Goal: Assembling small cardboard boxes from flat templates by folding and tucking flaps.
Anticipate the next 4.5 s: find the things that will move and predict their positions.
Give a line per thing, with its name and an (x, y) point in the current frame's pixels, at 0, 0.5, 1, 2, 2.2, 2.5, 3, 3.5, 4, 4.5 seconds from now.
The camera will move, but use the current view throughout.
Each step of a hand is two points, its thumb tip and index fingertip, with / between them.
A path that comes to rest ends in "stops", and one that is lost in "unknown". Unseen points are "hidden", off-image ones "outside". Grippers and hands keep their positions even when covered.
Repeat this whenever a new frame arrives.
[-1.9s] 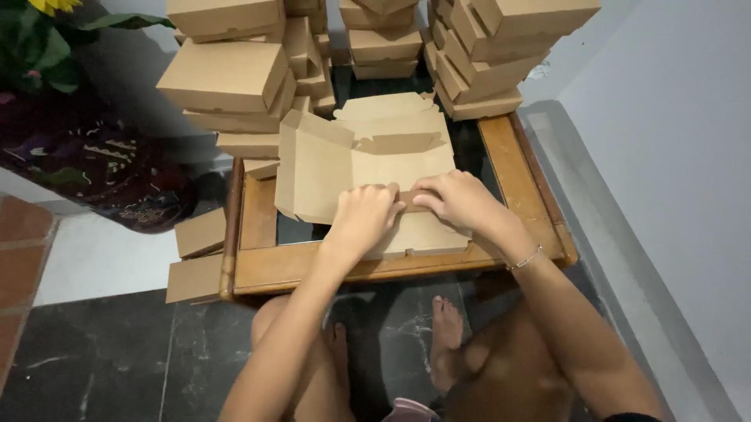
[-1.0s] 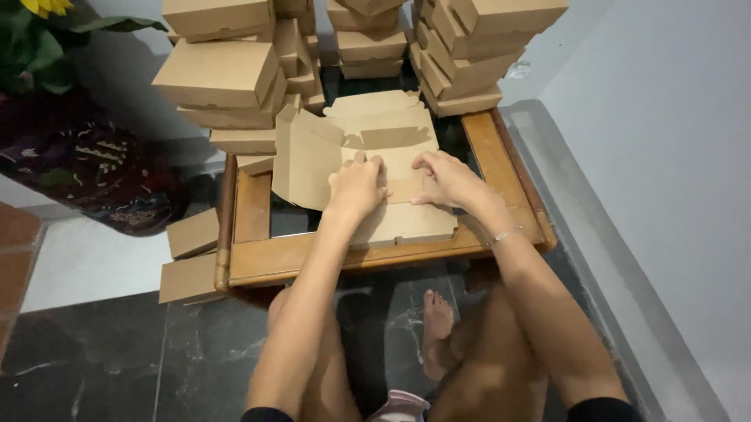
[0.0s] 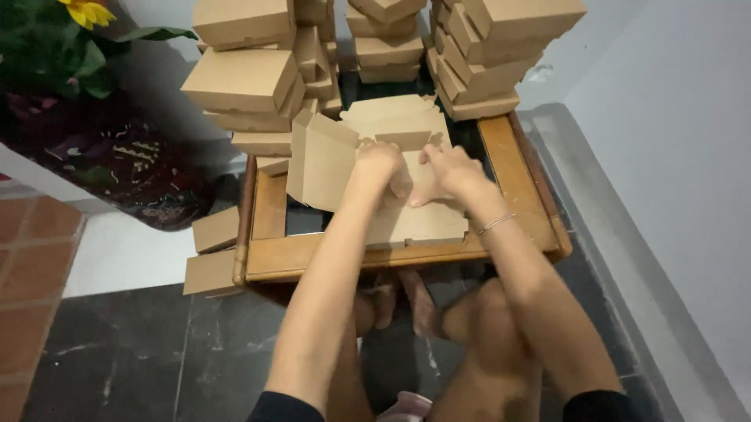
flat brown cardboard box template: (366, 164) (363, 169) (362, 169) (366, 172) (363, 172) (362, 162) (341, 169) (340, 173) (338, 176) (338, 180)
left hand: (392, 193)/(389, 168) (395, 198)/(390, 171) (393, 198)/(389, 167) (329, 160)/(290, 130) (314, 184)/(294, 150) (293, 183)/(304, 154) (294, 168)/(259, 137) (403, 219)/(402, 206) (393, 201)/(396, 201) (400, 212)/(394, 216)
right hand: (416, 209)/(424, 165) (403, 210)/(412, 165) (421, 213)/(427, 166) (436, 242)/(436, 192) (444, 244)/(440, 199) (446, 244)/(437, 199) (424, 234)/(423, 208) (422, 224)/(421, 203) (406, 244)/(414, 206) (415, 221)/(425, 221)

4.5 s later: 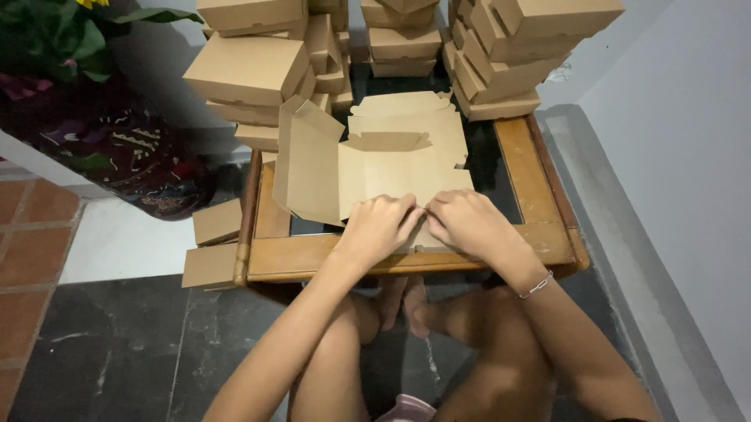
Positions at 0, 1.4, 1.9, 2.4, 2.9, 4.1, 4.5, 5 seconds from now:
left hand: (413, 210)/(407, 213) (433, 276)/(425, 207) (402, 278)/(429, 203) (403, 276)/(425, 204) (402, 275)/(424, 203) (401, 273)/(421, 205) (432, 255)/(419, 202) (432, 250)/(421, 207)
right hand: (428, 219)/(439, 218) (447, 216)/(465, 197) (454, 212)/(471, 182) (456, 213)/(465, 172) (439, 204)/(456, 173) (450, 210)/(455, 171) (439, 206)/(451, 172) (440, 211)/(453, 177)

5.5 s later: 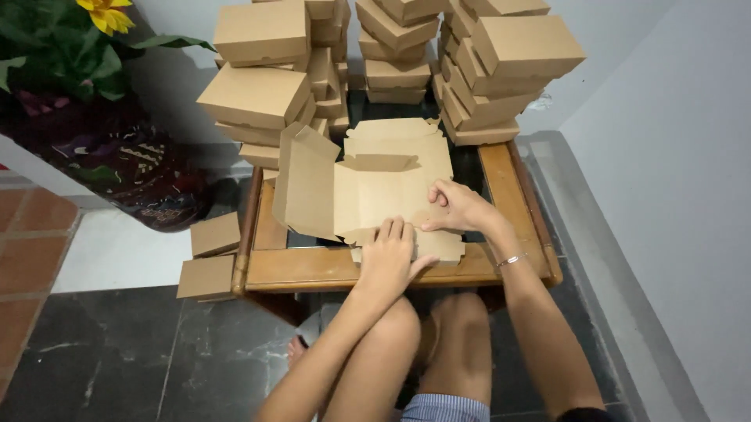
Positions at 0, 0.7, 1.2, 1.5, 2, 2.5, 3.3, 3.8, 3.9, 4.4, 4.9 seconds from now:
flat brown cardboard box template: (346, 192) (344, 192) (357, 191) (358, 198) (352, 198) (368, 206) stops
left hand: (433, 260)/(407, 234) (310, 205)/(267, 191) (354, 213)/(310, 210) (348, 233)/(275, 235) (379, 263)/(378, 244) (392, 268)/(387, 245) (425, 294)/(417, 234) (421, 285)/(425, 228) (427, 290)/(433, 232) (423, 291)/(424, 232) (397, 270)/(399, 233)
right hand: (425, 231)/(433, 202) (424, 228)/(437, 211) (434, 219)/(444, 209) (437, 221)/(449, 210) (399, 251)/(393, 230) (408, 227)/(410, 225) (430, 263)/(436, 237) (428, 269)/(430, 241) (440, 279)/(447, 250) (429, 283)/(446, 240) (459, 250)/(468, 217)

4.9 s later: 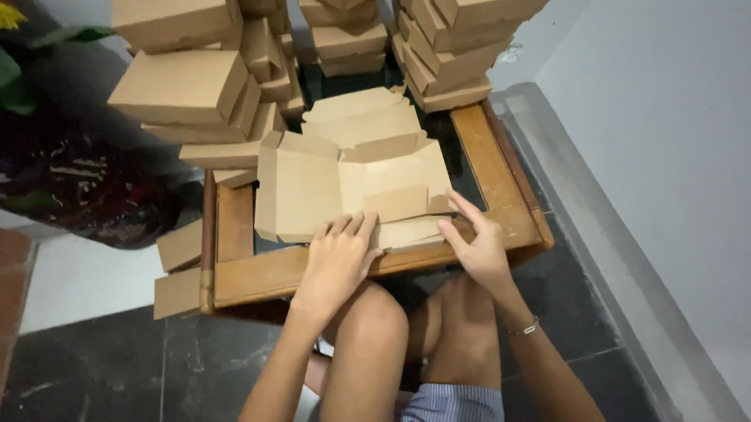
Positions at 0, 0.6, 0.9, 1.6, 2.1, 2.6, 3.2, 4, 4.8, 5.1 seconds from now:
flat brown cardboard box template: (345, 190) (351, 193) (355, 190) (358, 194) (361, 192) (384, 181) stops
left hand: (377, 255)/(375, 216) (368, 235)/(374, 211) (364, 225)/(365, 211) (342, 228)/(363, 228) (354, 259)/(360, 232) (365, 241)/(381, 222) (360, 237)/(366, 228) (352, 221)/(347, 200) (353, 215)/(347, 191) (354, 215)/(348, 191)
right hand: (440, 228)/(448, 191) (391, 231)/(383, 213) (388, 249)/(381, 230) (374, 257)/(369, 227) (380, 269)/(381, 228) (385, 261)/(391, 218) (389, 256)/(392, 217) (364, 260)/(361, 227) (331, 268)/(331, 244) (355, 253)/(357, 236)

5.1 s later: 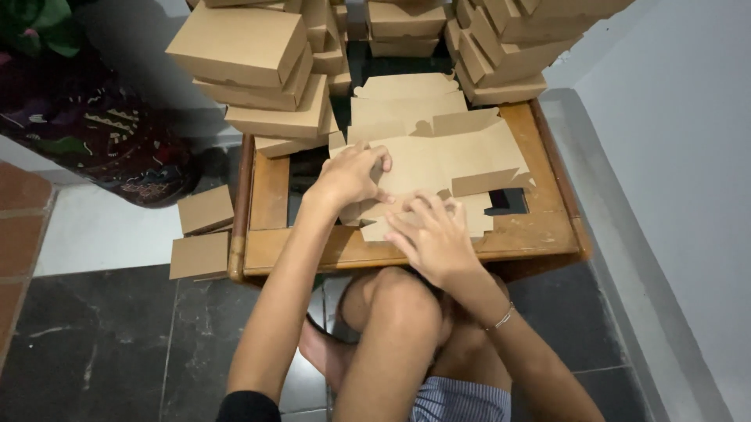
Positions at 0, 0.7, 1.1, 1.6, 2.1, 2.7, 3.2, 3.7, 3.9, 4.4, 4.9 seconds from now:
flat brown cardboard box template: (422, 164) (424, 168) (448, 180) (463, 175) (449, 169) stops
left hand: (387, 199)/(384, 173) (355, 241)/(344, 212) (367, 217)/(367, 216) (379, 202)/(377, 198) (377, 202)/(364, 188) (375, 198)/(371, 186) (377, 215)/(367, 211) (376, 216)/(360, 170) (372, 212)/(360, 168) (370, 203)/(354, 157) (368, 198)/(358, 160)
right hand: (387, 237)/(390, 220) (422, 216)/(421, 199) (453, 219)/(451, 209) (395, 236)/(390, 216) (392, 235)/(384, 212) (395, 235)/(392, 204) (395, 231)/(387, 209) (396, 234)/(387, 219) (395, 236)/(380, 219) (385, 234)/(378, 223) (369, 232)/(365, 222)

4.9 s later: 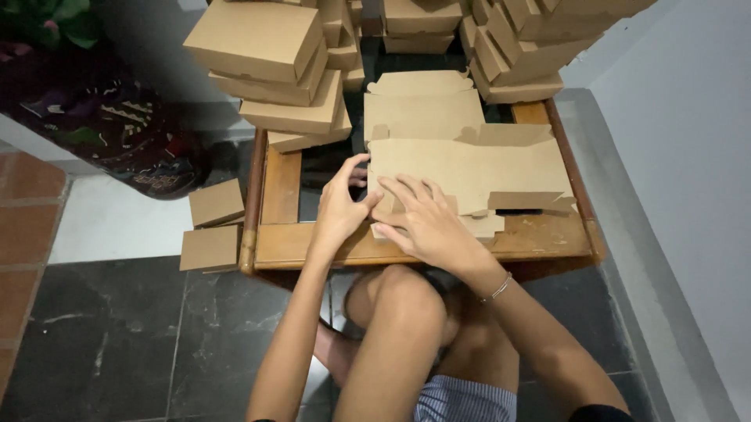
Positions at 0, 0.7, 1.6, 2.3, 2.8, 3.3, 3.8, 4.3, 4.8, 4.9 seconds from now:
flat brown cardboard box template: (464, 170) (467, 171) (476, 166) (481, 98) (451, 76) (447, 94) (447, 106) (443, 120) stops
left hand: (379, 197)/(369, 158) (380, 188)/(390, 143) (481, 206)/(479, 173) (458, 97)/(395, 64) (409, 125)/(408, 79) (445, 112)/(436, 105) (457, 117)/(464, 125) (471, 127)/(485, 129) (473, 119)/(487, 118) (474, 121)/(486, 119)
right hand: (379, 232)/(375, 221) (378, 227)/(371, 218) (520, 205)/(526, 200) (468, 138)/(459, 141) (466, 171)/(471, 133) (478, 100)/(484, 99) (507, 91)/(513, 96) (477, 108)/(485, 91) (473, 102)/(477, 79) (474, 103)/(482, 76)

